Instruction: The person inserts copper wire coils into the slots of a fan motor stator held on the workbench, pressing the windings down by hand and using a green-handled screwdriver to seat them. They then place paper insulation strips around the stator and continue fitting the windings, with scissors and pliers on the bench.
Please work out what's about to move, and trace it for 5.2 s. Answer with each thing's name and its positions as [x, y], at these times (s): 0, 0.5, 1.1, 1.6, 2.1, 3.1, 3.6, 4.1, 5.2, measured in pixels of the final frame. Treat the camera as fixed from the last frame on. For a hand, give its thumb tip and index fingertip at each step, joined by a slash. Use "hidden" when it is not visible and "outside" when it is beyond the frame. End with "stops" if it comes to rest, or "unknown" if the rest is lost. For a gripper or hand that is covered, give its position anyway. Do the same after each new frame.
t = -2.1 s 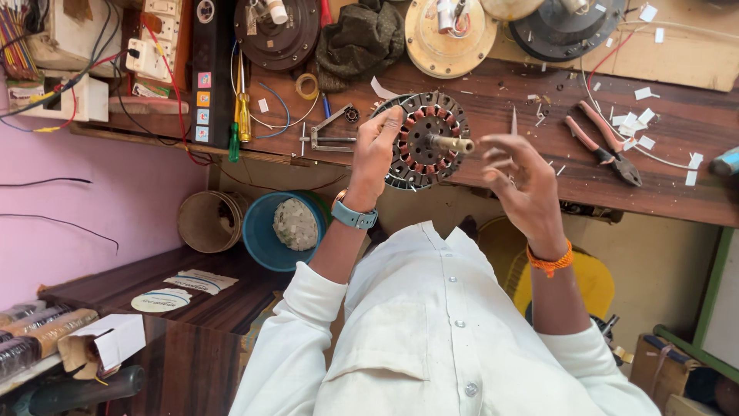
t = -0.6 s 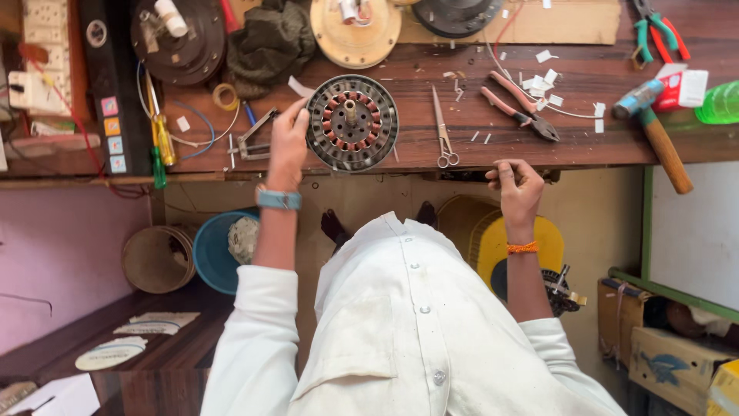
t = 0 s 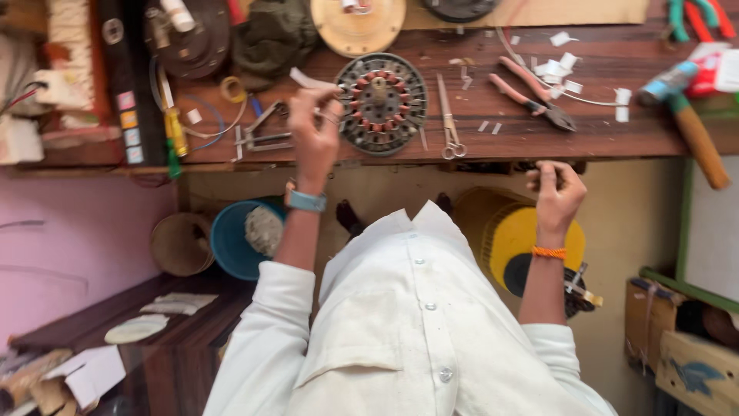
long white insulation paper strip: [309, 81] [309, 81] [309, 81] [309, 81] [309, 81] [309, 81] [309, 81] [309, 81] [249, 10]
left hand: [343, 94]/[341, 82] [384, 108]/[369, 98] [376, 118]/[354, 91] [370, 132]/[372, 128] [371, 127]/[379, 124] [420, 187]/[423, 180] [379, 157]/[387, 158] [210, 86]/[226, 80] [242, 14]/outside
right hand: [544, 150]/[535, 152] [506, 119]/[497, 125] [517, 145]/[504, 147] [514, 146]/[501, 149] [483, 141]/[472, 144] [414, 144]/[416, 131] [422, 125]/[435, 127] [473, 114]/[474, 122] [451, 147]/[464, 117]

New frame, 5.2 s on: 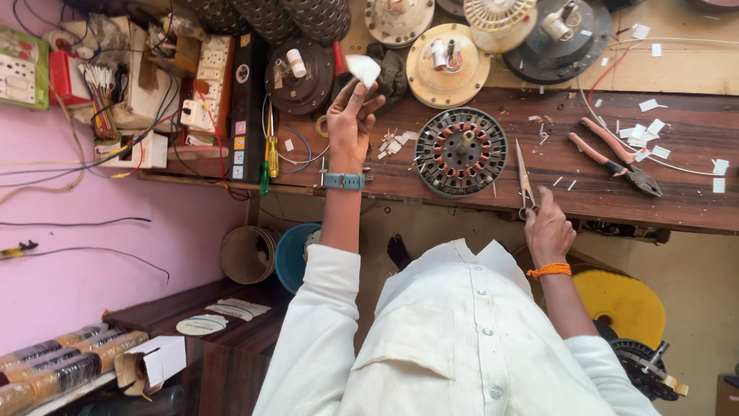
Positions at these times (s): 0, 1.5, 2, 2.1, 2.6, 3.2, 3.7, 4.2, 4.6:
steel scissors: [524, 183] [542, 219] [547, 199] [546, 182] [537, 179] stops
long white insulation paper strip: [363, 69] [559, 171] [587, 169] stops
small white insulation paper piece: hidden hidden [540, 180] [535, 195] [496, 218] [503, 236] [512, 239] [514, 212] [492, 225]
left hand: [362, 74]/[364, 61] [537, 175]/[539, 176] [532, 180]/[536, 173] [525, 198]/[530, 192] [492, 222]/[491, 220] [496, 239]/[494, 225] [480, 222]/[476, 213] [436, 151]/[432, 142] [466, 223]/[464, 201]
right hand: [526, 201]/[543, 173] [541, 269]/[527, 251] [536, 223]/[548, 205] [535, 211]/[553, 195] [539, 187]/[546, 175] [531, 221]/[520, 213] [519, 238]/[517, 233] [518, 213]/[520, 205] [497, 229]/[525, 191]

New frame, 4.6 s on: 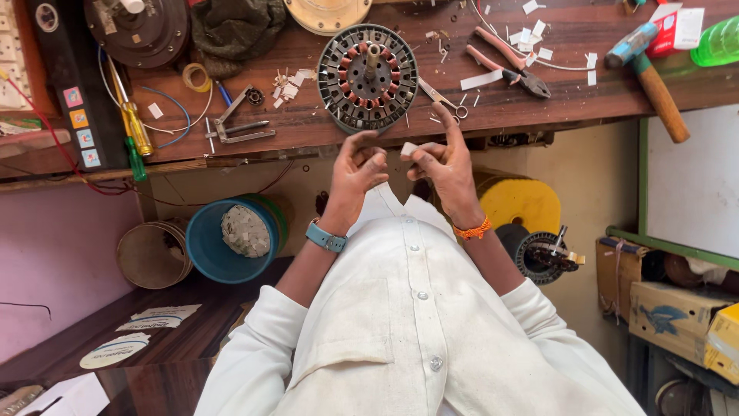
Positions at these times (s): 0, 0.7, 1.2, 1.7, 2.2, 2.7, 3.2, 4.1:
steel scissors: [440, 99] [438, 96] [446, 118] [440, 162] [461, 148] [435, 151] [441, 161] [439, 99]
small white insulation paper piece: [409, 150] [402, 156] [438, 134] [433, 124] [432, 96] [424, 103] [431, 114] [400, 159]
left hand: [382, 153]/[376, 130] [409, 151]/[416, 143] [432, 132]/[434, 122] [428, 117]/[430, 120] [424, 97]/[425, 98] [417, 102]/[419, 96] [425, 109]/[427, 107] [391, 152]/[372, 124]
right hand: [415, 152]/[434, 107] [448, 99]/[455, 87] [447, 138]/[457, 109] [442, 214]/[426, 192] [450, 199]/[442, 181] [436, 214]/[421, 182] [444, 218]/[429, 193] [437, 116]/[437, 105]

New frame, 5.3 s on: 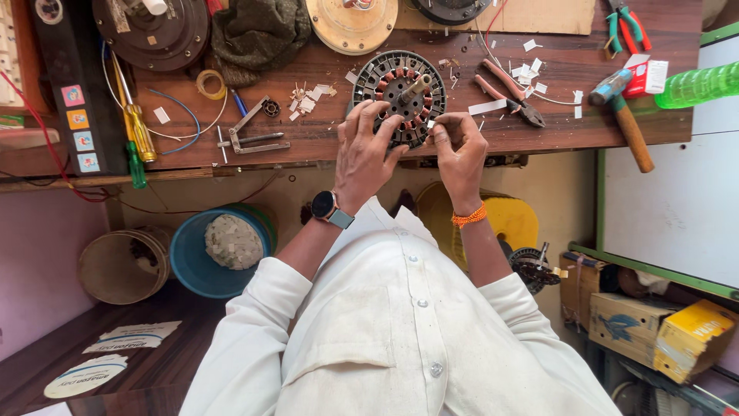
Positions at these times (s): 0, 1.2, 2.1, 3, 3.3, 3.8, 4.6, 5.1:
left hand: [403, 149]/[399, 118] [403, 148]/[400, 116] [396, 143]/[402, 119] [395, 146]/[401, 119] [399, 148]/[399, 119] [394, 151]/[396, 120] [344, 137]/[341, 129] [367, 137]/[352, 122]
right hand: [438, 123]/[438, 118] [415, 128]/[420, 123] [412, 122]/[418, 117] [421, 126]/[413, 118] [418, 130]/[412, 119] [414, 125]/[405, 107] [429, 115]/[432, 113] [501, 97]/[495, 98]

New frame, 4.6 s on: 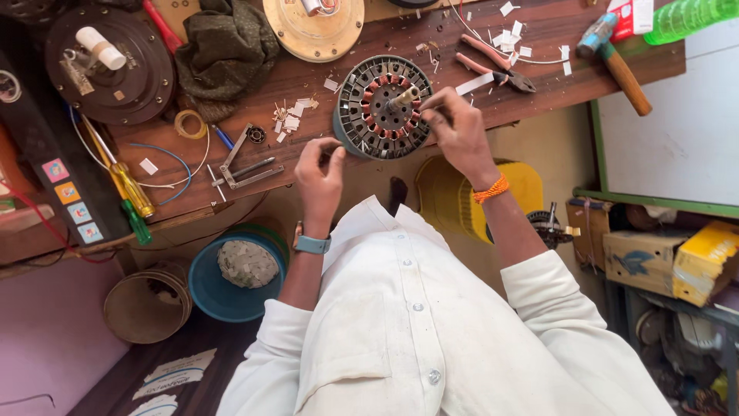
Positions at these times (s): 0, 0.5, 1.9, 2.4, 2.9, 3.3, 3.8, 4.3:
thin copper winding wire: hidden hidden [469, 133] [466, 152] [485, 142] [473, 148] [441, 156] [437, 151]
left hand: [343, 150]/[338, 142] [368, 148]/[350, 137] [483, 183]/[511, 156] [454, 158]/[457, 150] [415, 146]/[415, 138] [429, 125]/[426, 116] [427, 125]/[417, 112] [428, 125]/[416, 107]
right hand: [426, 112]/[428, 109] [497, 81]/[490, 82] [479, 135]/[473, 133] [474, 159]/[473, 149] [521, 135]/[521, 138] [515, 149]/[503, 150] [464, 127]/[473, 140] [455, 126]/[463, 136]

